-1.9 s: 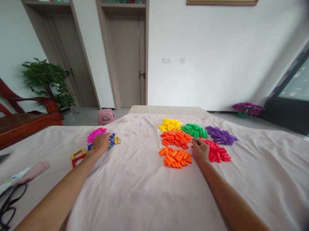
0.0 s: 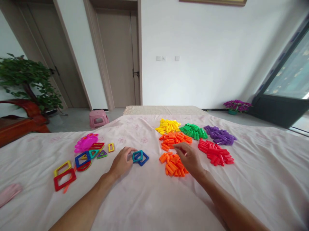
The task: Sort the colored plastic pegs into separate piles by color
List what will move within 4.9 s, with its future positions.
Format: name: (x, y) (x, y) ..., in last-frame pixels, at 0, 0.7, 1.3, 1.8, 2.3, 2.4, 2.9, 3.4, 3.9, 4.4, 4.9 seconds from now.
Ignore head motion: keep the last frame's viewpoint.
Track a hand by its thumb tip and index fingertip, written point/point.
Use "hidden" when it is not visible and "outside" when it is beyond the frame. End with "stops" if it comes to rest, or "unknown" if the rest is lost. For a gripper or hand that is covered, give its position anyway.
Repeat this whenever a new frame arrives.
blue square magnetic tile: (83, 160) (83, 160) (83, 160) (83, 160) (83, 160) (83, 160) (99, 158) (116, 156) (128, 155) (126, 164) (127, 165)
red semicircle magnetic tile: (84, 167) (84, 167) (84, 167) (84, 167) (84, 167) (87, 166) (101, 162) (109, 164) (122, 169) (124, 172) (127, 173)
teal triangle magnetic tile: (93, 153) (93, 153) (93, 153) (93, 153) hidden hidden hidden hidden hidden (132, 161) (132, 159)
red rectangular magnetic tiles: (112, 148) (112, 148) (112, 148) (112, 148) (112, 148) (112, 148) (117, 147) (124, 144) (137, 150) hidden hidden
left hand: (132, 159)/(137, 151) (135, 151)/(136, 151) (143, 171)/(142, 158) (138, 160)/(139, 150) (112, 145)/(108, 140) (105, 146)/(99, 141) (113, 144)/(108, 137) (124, 148)/(123, 140) (137, 158)/(136, 145) (130, 149)/(131, 147) (131, 150)/(134, 142)
right hand: (177, 148)/(174, 148) (143, 150)/(140, 149) (147, 159)/(143, 154) (144, 159)/(141, 152) (147, 161)/(144, 145) (147, 161)/(144, 145) (146, 160)/(142, 147) (143, 159)/(142, 144) (140, 156)/(137, 145) (140, 154)/(139, 145) (141, 151)/(139, 143)

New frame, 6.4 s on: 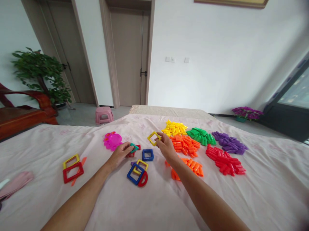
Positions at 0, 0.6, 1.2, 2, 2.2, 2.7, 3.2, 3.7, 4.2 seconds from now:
blue square magnetic tile: (136, 174) (136, 174) (136, 174) (136, 174) (134, 175) (132, 181) stops
red semicircle magnetic tile: (143, 180) (143, 180) (143, 180) (143, 180) (141, 184) stops
teal triangle magnetic tile: (134, 148) (134, 148) (134, 148) (121, 145) (123, 149) hidden hidden hidden (118, 155)
yellow square magnetic tile: (154, 138) (148, 143) stops
red rectangular magnetic tiles: (137, 148) (137, 148) (137, 148) (137, 148) (137, 148) (137, 148) (137, 148) (138, 150) (147, 157)
left hand: (135, 147)/(134, 150) (135, 148)/(136, 147) (135, 149)/(136, 146) (118, 148)/(122, 144) (120, 151)/(126, 145) (126, 158)/(134, 148) (132, 153)/(134, 150) (142, 153)/(140, 153) (145, 150)/(147, 153)
right hand: (156, 139)/(155, 133) (151, 140)/(149, 136) (149, 162)/(144, 147) (143, 166)/(141, 163) (144, 176)/(141, 174) (142, 178)/(139, 179) (142, 177)/(140, 179) (149, 161)/(149, 153) (150, 154)/(149, 154)

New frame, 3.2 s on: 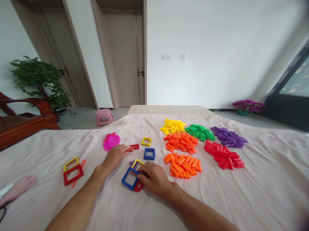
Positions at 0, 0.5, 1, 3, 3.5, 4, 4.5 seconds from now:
red rectangular magnetic tiles: (134, 147) (135, 149) (143, 155) (135, 146) (138, 148) stops
red square magnetic tile: (73, 175) (73, 175) (73, 175) (73, 175) (73, 175) (73, 175) (79, 166)
left hand: (130, 152)/(133, 149) (139, 152)/(138, 152) (142, 149)/(144, 151) (136, 149)/(137, 145) (139, 152)/(140, 148) (104, 154)/(105, 150) (79, 174)/(84, 165)
right hand: (140, 176)/(138, 177) (146, 159)/(147, 151) (147, 152)/(147, 152) unknown

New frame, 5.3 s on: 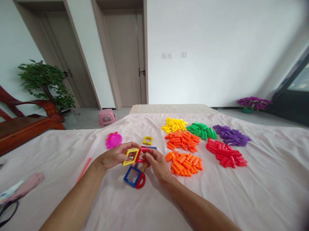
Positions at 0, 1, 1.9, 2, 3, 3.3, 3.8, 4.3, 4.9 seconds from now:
red square magnetic tile: (142, 156) (132, 143) (136, 140) stops
yellow and red square magnetic tile: (131, 157) (151, 156) (148, 152) (147, 152) (136, 135) (136, 138) stops
yellow and red square magnetic tile: (142, 167) (142, 167) (142, 167) (142, 167) (142, 167) (142, 167) (142, 167) (142, 167) (142, 160)
left hand: (130, 160)/(139, 148) (136, 148)/(136, 137) (145, 148)/(149, 143) (148, 164)/(154, 147) (137, 137)/(135, 134) (135, 138)/(132, 136) (133, 140)/(131, 137) (137, 158)/(133, 159) (130, 173)/(132, 169)
right hand: (145, 152)/(142, 150) (150, 150)/(149, 149) (150, 150)/(152, 147) (149, 150)/(151, 148) (154, 147)/(154, 145) (153, 150)/(153, 147) (153, 152)/(151, 151) (150, 159)/(146, 156) (147, 160)/(145, 157)

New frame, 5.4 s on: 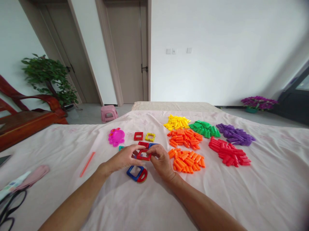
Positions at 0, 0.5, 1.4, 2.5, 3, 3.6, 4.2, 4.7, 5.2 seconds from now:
red square magnetic tile: (139, 136) (139, 136) (139, 136) (139, 136) (140, 135) (141, 135) (152, 127) stops
yellow and red square magnetic tile: (142, 155) (144, 154) (138, 134) (139, 134) (140, 134) (141, 133) (152, 126) stops
left hand: (143, 164)/(147, 148) (144, 161)/(146, 149) (138, 141)/(141, 131) (135, 152)/(135, 148) (140, 140)/(139, 133) (139, 140)/(141, 135) (149, 133)/(151, 128) (143, 141)/(145, 135) (146, 150)/(149, 146)
right hand: (152, 156)/(148, 154) (152, 154)/(148, 148) (158, 150)/(155, 144) (158, 153)/(153, 144) (158, 153)/(153, 145) (157, 154)/(150, 152) (157, 157)/(148, 154) (158, 153)/(155, 140) (157, 152)/(153, 144)

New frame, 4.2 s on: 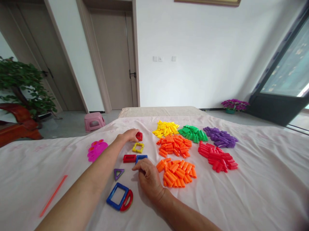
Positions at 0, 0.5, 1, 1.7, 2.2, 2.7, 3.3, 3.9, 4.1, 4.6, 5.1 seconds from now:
blue square magnetic tile: (118, 196) (118, 196) (118, 196) (118, 196) (118, 196) (118, 196) (119, 188) (125, 183) (126, 184) stops
red semicircle magnetic tile: (127, 201) (127, 201) (127, 201) (127, 201) (127, 201) (124, 205) (124, 199) (137, 189) (141, 186) (144, 182) (137, 182)
left hand: (137, 142)/(139, 136) (129, 153)/(131, 145) (132, 164)/(135, 158) (141, 131)/(140, 134) (136, 137)/(134, 134) (116, 178)/(123, 167) (118, 190)/(123, 173) (128, 194)/(129, 177) (130, 195)/(130, 177) (133, 196)/(135, 177) (135, 196)/(134, 176)
right hand: (143, 173)/(133, 171) (145, 167)/(141, 152) (145, 165)/(140, 156) (139, 175)/(130, 163) (141, 174)/(130, 166) (123, 213)/(124, 205) (124, 204)/(126, 199) (140, 189)/(142, 189) (142, 190)/(141, 189) (141, 187)/(138, 176) (136, 191)/(132, 175)

